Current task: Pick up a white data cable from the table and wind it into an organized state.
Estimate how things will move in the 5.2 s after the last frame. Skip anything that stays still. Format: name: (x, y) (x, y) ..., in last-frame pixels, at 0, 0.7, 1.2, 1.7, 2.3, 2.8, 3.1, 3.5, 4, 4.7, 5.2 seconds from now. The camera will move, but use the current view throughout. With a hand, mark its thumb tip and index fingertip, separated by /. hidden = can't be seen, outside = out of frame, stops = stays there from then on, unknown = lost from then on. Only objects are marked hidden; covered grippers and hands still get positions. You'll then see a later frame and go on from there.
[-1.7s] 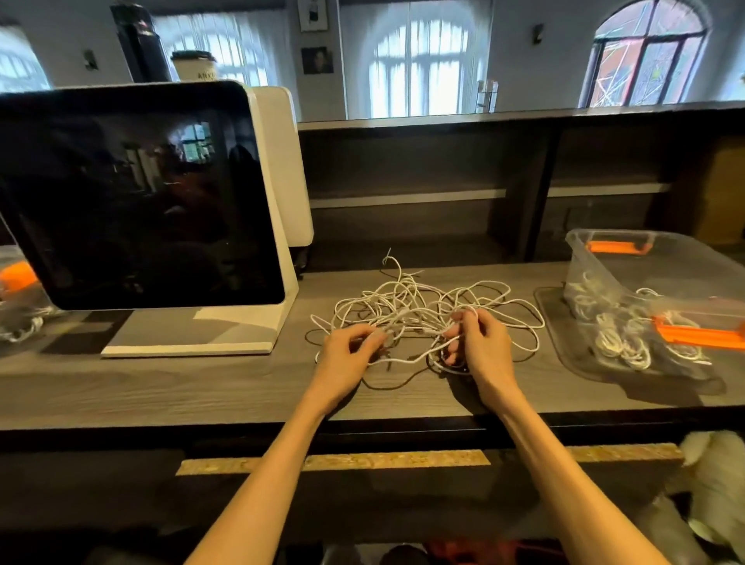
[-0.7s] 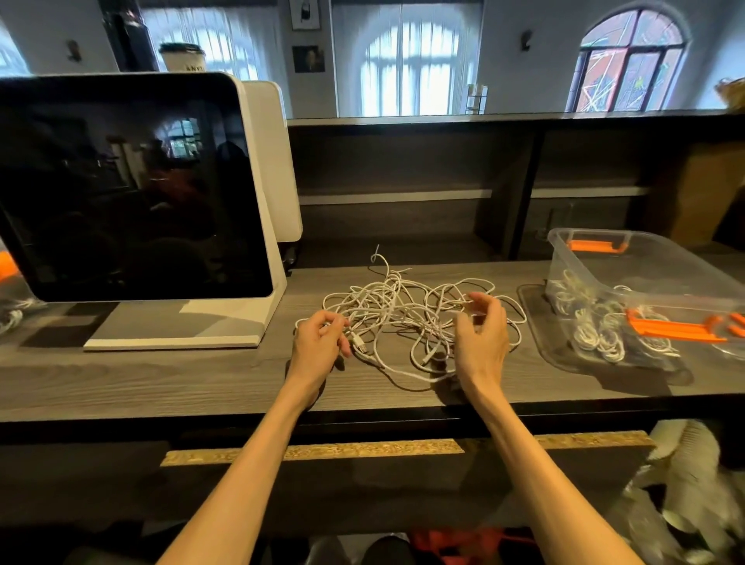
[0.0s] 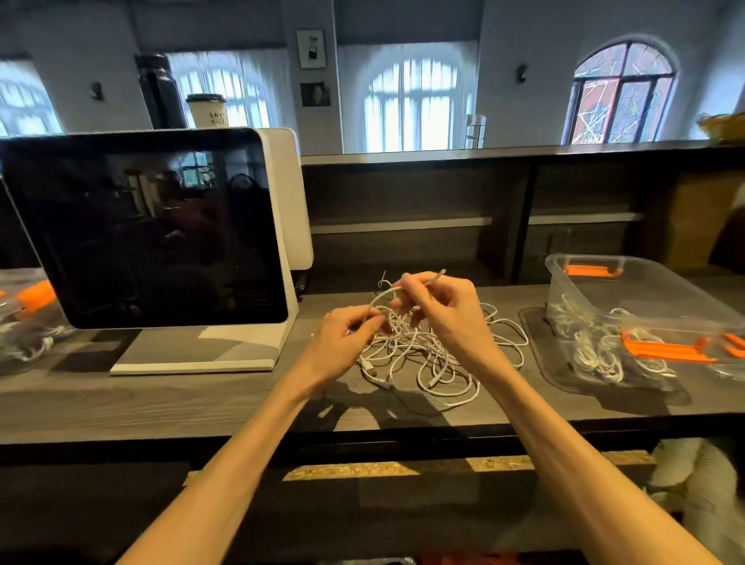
white data cable: (402, 305) (409, 289) (462, 240) (378, 233) (380, 249) (383, 224) (368, 224) (355, 250) (361, 256) (378, 172) (357, 178)
left hand: (385, 315)/(394, 328) (408, 196)/(433, 216) (308, 125)/(402, 192) (371, 169)/(418, 199) (375, 170)/(401, 250) (375, 202)/(371, 249) (321, 196)/(354, 222) (345, 197)/(362, 212) (376, 181)/(367, 235) (358, 150)/(355, 187) (376, 155)/(378, 194)
right hand: (407, 280)/(396, 289) (387, 240)/(377, 264) (429, 165)/(416, 183) (374, 228)/(361, 219) (381, 213)/(375, 236) (389, 202)/(390, 211) (387, 233)/(381, 260) (365, 253)/(363, 281) (370, 243)/(372, 267) (402, 185)/(396, 213) (387, 198)/(381, 227)

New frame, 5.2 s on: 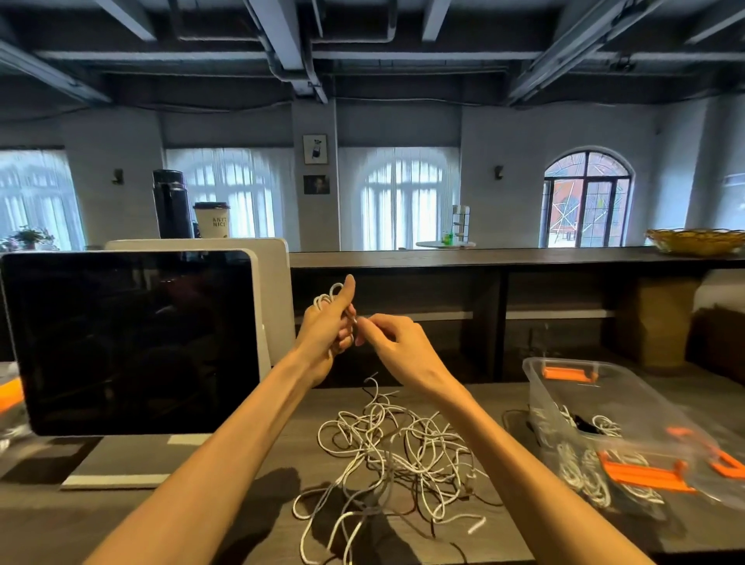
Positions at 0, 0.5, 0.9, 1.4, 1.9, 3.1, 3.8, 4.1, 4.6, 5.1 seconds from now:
white data cable: (334, 299) (340, 323) (344, 303) (364, 283) (328, 280) (340, 307) (333, 321) (352, 335) (333, 310) (326, 320)
left hand: (353, 279)/(353, 314) (316, 245)/(326, 270) (363, 251)/(352, 308) (376, 257)/(344, 304) (363, 262)/(352, 290) (373, 289)/(357, 337) (364, 306)/(374, 331) (372, 314)/(349, 364) (332, 295)/(318, 331) (357, 312)/(342, 333)
right hand: (361, 318)/(355, 344) (364, 331)/(357, 356) (356, 313)/(357, 315) (379, 270)/(382, 289) (344, 305)/(339, 325) (366, 310)/(363, 314) (366, 320)/(363, 326) (357, 332)/(357, 338) (381, 361)/(388, 388) (344, 375)/(351, 389)

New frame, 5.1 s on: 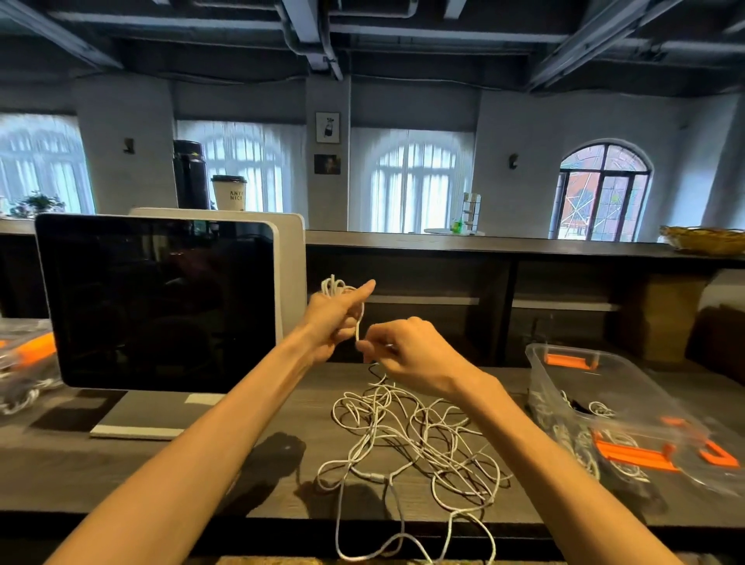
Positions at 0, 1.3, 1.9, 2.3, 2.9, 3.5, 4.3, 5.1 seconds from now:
white data cable: (343, 294) (393, 320) (418, 355) (425, 343) (391, 285) (397, 301) (380, 291) (377, 303)
left hand: (373, 288)/(358, 307) (401, 247)/(388, 329) (426, 418)/(456, 382) (448, 398)/(456, 348) (425, 278)/(424, 323) (406, 259)/(401, 324) (384, 256)/(412, 300) (372, 257)/(405, 307)
right hand: (359, 345)/(364, 359) (384, 311)/(389, 291) (393, 324)/(424, 345) (405, 306)/(400, 340) (415, 308)/(417, 279) (422, 325)/(404, 308) (409, 278)/(408, 319) (388, 291)/(399, 321)

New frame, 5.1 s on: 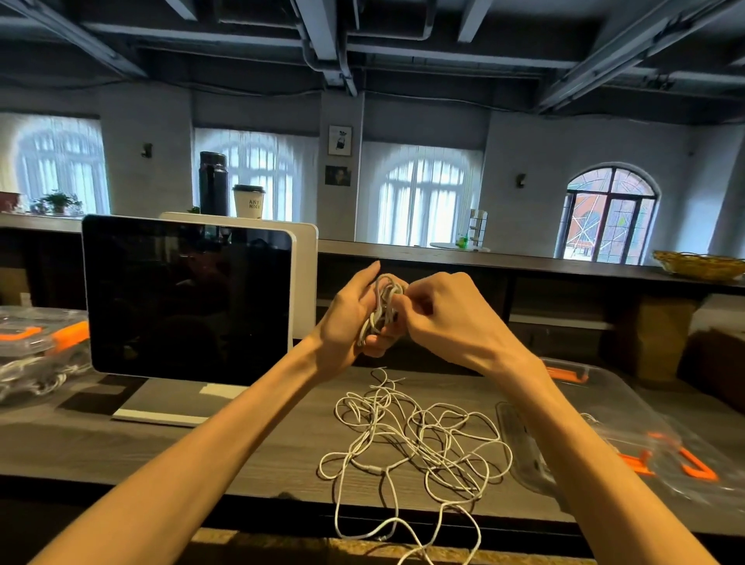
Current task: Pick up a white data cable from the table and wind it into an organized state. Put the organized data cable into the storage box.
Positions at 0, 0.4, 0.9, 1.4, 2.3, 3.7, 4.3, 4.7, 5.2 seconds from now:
white data cable: (382, 305) (383, 306) (390, 311) (383, 305) (435, 336) (584, 402) (572, 411) hidden hidden
white data cable: (442, 483) (442, 483) (442, 483) (442, 483) (442, 483) (442, 483) (442, 483) (442, 483) (410, 541)
left hand: (379, 266)/(405, 310) (388, 268)/(403, 317) (392, 274)/(402, 334) (412, 303)/(380, 337) (421, 294)/(457, 320) (543, 359)/(552, 357) (520, 356)/(529, 353) (483, 358)/(493, 355) (387, 468)/(391, 468)
right hand: (392, 295)/(400, 322) (386, 294)/(393, 296) (398, 282)/(384, 304) (396, 287)/(391, 298) (438, 316)/(437, 301) (558, 386)/(574, 381) (551, 361)/(561, 367) (497, 346)/(500, 356) (401, 539)/(404, 523)

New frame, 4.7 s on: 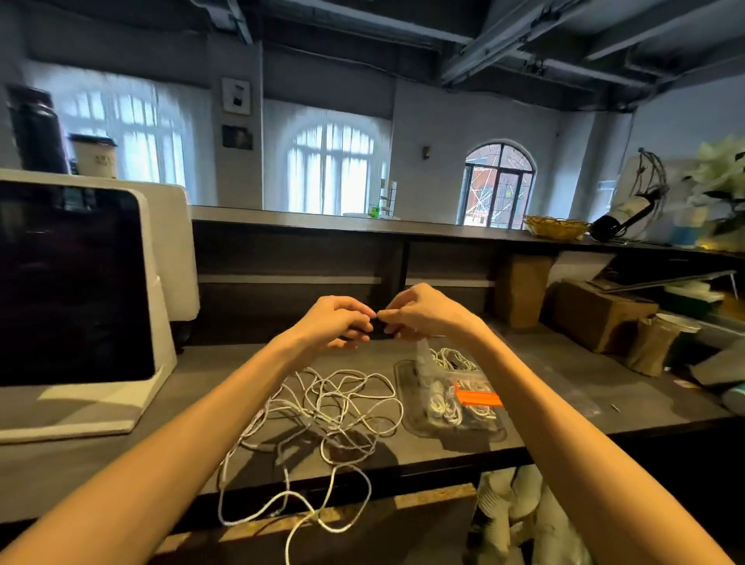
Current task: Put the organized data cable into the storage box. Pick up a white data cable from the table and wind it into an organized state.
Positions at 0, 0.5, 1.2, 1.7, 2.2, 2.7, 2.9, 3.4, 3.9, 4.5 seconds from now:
white data cable: (338, 460) (308, 510) (277, 540) (300, 373) (273, 387) (270, 396) (266, 401) (303, 371) (282, 367) (289, 380)
left hand: (365, 324)/(374, 320) (267, 450)/(272, 449) (259, 454)/(265, 454) (254, 419)/(252, 455) (229, 346)/(261, 362) (257, 324)/(283, 355) (273, 327)/(269, 373) (289, 344)/(291, 386) (280, 309)/(289, 381) (292, 316)/(301, 393)
right hand: (377, 310)/(382, 320) (280, 519)/(286, 501) (253, 555)/(251, 544) (293, 372)/(292, 386) (258, 409)/(282, 422) (247, 422)/(272, 430) (250, 414)/(252, 413) (271, 367)/(280, 345) (266, 359)/(274, 339) (266, 361)/(279, 361)

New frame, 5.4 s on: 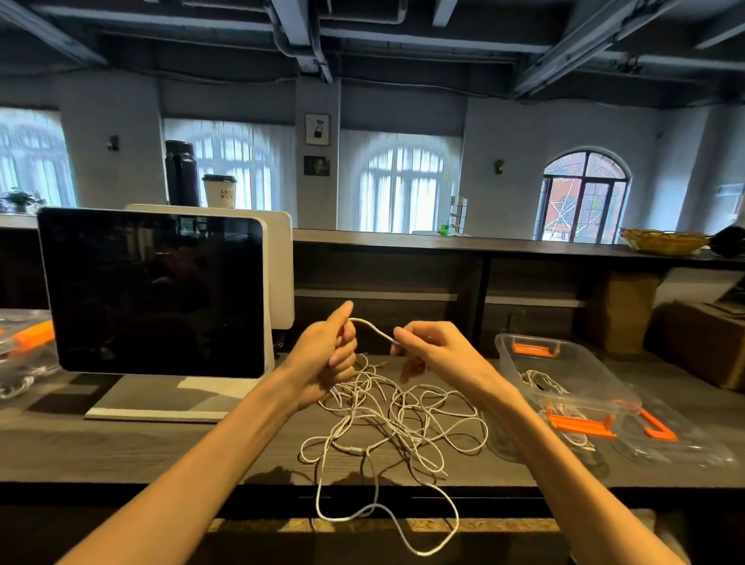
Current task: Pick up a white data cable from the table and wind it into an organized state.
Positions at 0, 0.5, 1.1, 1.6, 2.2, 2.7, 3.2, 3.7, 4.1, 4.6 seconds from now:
white data cable: (370, 326) (347, 362) (356, 344) (382, 327) (338, 306) (319, 310) (293, 311) (331, 318) (336, 339) (344, 337)
left hand: (353, 306)/(354, 341) (349, 289)/(357, 328) (355, 294)/(359, 338) (380, 297)/(369, 349) (376, 288)/(370, 307) (321, 258)/(335, 276) (303, 238)/(323, 273) (335, 258)/(330, 322) (355, 292)/(346, 352) (353, 276)/(368, 347)
right hand: (393, 330)/(389, 354) (352, 357)/(347, 360) (348, 342)/(346, 341) (361, 323)/(364, 316) (360, 316)/(355, 337) (329, 316)/(321, 329) (314, 325)/(314, 350) (299, 326)/(307, 315) (322, 327)/(333, 309) (335, 320)/(343, 318)

